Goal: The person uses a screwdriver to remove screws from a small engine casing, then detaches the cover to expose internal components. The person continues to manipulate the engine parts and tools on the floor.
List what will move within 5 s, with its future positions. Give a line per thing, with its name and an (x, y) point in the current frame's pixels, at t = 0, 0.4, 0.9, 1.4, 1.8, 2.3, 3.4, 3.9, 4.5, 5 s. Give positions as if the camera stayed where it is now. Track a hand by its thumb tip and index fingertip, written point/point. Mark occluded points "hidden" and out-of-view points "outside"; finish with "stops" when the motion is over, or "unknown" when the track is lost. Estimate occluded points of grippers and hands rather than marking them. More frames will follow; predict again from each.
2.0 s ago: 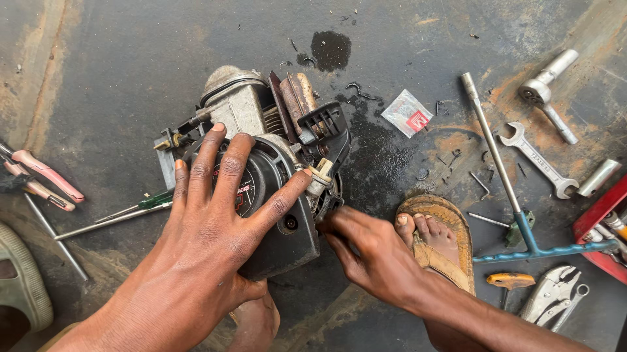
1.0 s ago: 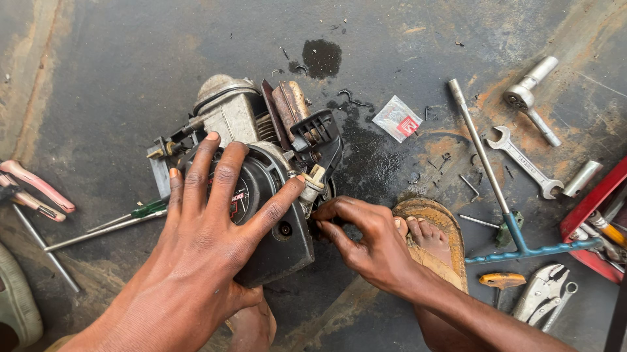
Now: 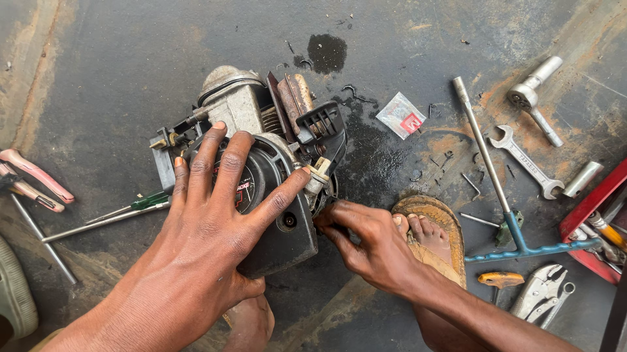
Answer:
left hand: (264, 291)/(307, 175) (268, 288)/(310, 174) (266, 287)/(309, 174) (267, 287)/(310, 171) (269, 288)/(311, 170) (269, 289)/(310, 172) (273, 289)/(315, 171) (268, 290)/(312, 174) (264, 281)/(314, 170) (226, 248)/(293, 104)
right hand: (330, 232)/(319, 223) (336, 244)/(327, 232) (323, 256)/(313, 227) (330, 247)/(319, 224) (331, 253)/(313, 234) (330, 246)/(315, 225) (333, 253)/(319, 238) (335, 254)/(334, 250) (336, 237)/(333, 225) (353, 218)/(346, 202)

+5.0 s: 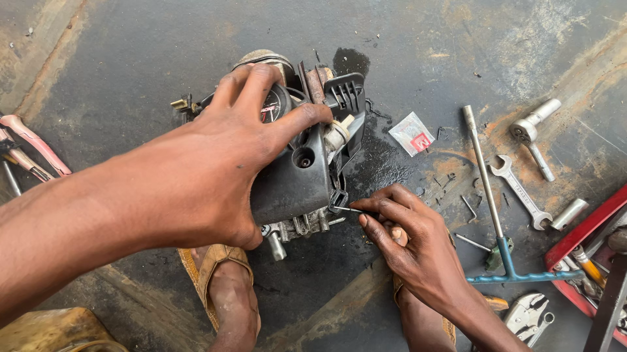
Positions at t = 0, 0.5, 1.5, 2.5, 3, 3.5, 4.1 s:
small engine with black starter cover: (284, 156) (299, 146) (312, 144) (330, 142) (325, 145) (326, 143) (330, 141)
thin metal pin tool: (347, 209) (371, 224) hidden (393, 226) (411, 201) (386, 175) (391, 175)
left hand: (239, 237)/(325, 105) (240, 233)/(335, 87) (272, 208)/(354, 77) (383, 205)/(397, 73) (396, 199)/(429, 59) (398, 185)/(426, 53) (399, 188)/(428, 53)
right hand: (363, 223)/(356, 208) (382, 232)/(372, 224) (401, 220)/(394, 225) (409, 227)/(401, 217) (424, 226)/(426, 201) (401, 196)/(411, 170) (406, 194)/(417, 168)

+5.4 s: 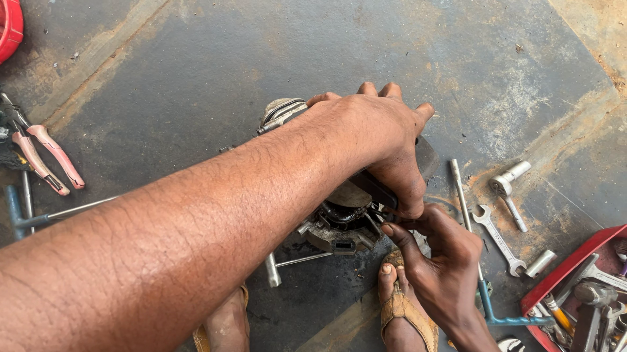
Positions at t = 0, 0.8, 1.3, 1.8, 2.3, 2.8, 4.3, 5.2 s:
right hand: (390, 232)/(398, 217) (387, 224)/(388, 212) (384, 230)/(389, 209) (393, 231)/(401, 211) (395, 232)/(404, 216) (380, 232)/(384, 210) (364, 252)/(357, 236) (374, 254)/(353, 236)

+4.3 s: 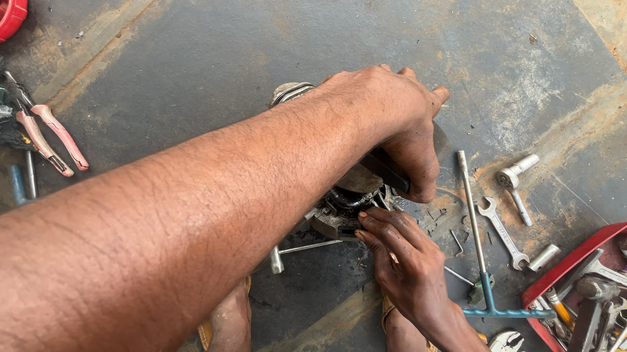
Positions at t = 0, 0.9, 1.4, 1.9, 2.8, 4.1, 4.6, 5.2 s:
thin metal pin tool: hidden hidden hidden hidden hidden (382, 231) (374, 235) (398, 238)
right hand: (370, 239)/(363, 223) (379, 241)/(360, 223) (382, 245)/(362, 225) (377, 238)/(358, 221) (372, 239)/(355, 222) (394, 255)/(392, 237) (394, 259)/(386, 242) (422, 261)/(417, 247)

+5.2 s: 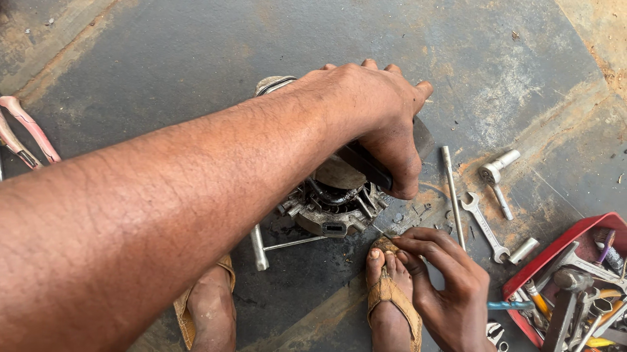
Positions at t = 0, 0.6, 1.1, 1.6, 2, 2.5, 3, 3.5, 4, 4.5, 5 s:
thin metal pin tool: (382, 233) (370, 231) (372, 234) (380, 239) (380, 221) (371, 207) (367, 206) (364, 206) (371, 217) (374, 212) (378, 206)
right hand: (405, 256)/(400, 242) (375, 264)/(374, 248) (380, 258)/(372, 247) (382, 266)/(380, 257) (396, 244)/(392, 226) (393, 228)/(383, 211) (401, 239)/(392, 223) (379, 231)/(371, 212) (387, 239)/(378, 221) (385, 211)/(378, 193) (395, 228)/(388, 210)

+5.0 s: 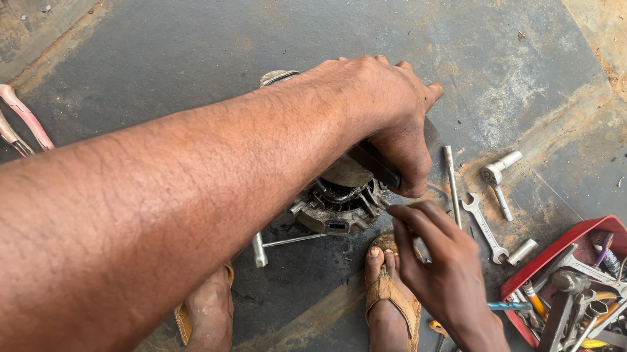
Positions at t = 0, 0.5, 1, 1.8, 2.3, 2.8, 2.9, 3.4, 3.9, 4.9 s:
small engine with black starter cover: (340, 159) (354, 152) (366, 145) (358, 145) stops
thin metal pin tool: (380, 205) (406, 220) (405, 235) (413, 251) (416, 252) (421, 259) (417, 261) (416, 228) (367, 187) hidden
left hand: (390, 198)/(429, 95) (421, 175)/(444, 89) (444, 135)/(433, 76) (448, 116)/(435, 81) (470, 99)/(433, 77) (482, 82)/(427, 77) (485, 79)/(424, 82) (480, 77)/(430, 84) (471, 83)/(484, 75) (467, 78)/(472, 74)
right hand: (397, 228)/(390, 209) (419, 237)/(419, 221) (415, 248)/(412, 237) (413, 273)/(417, 256) (421, 263)/(419, 256) (433, 271)/(426, 268) (429, 269)/(424, 269) (433, 254)/(431, 235) (374, 207)/(376, 190) (381, 202)/(383, 192)

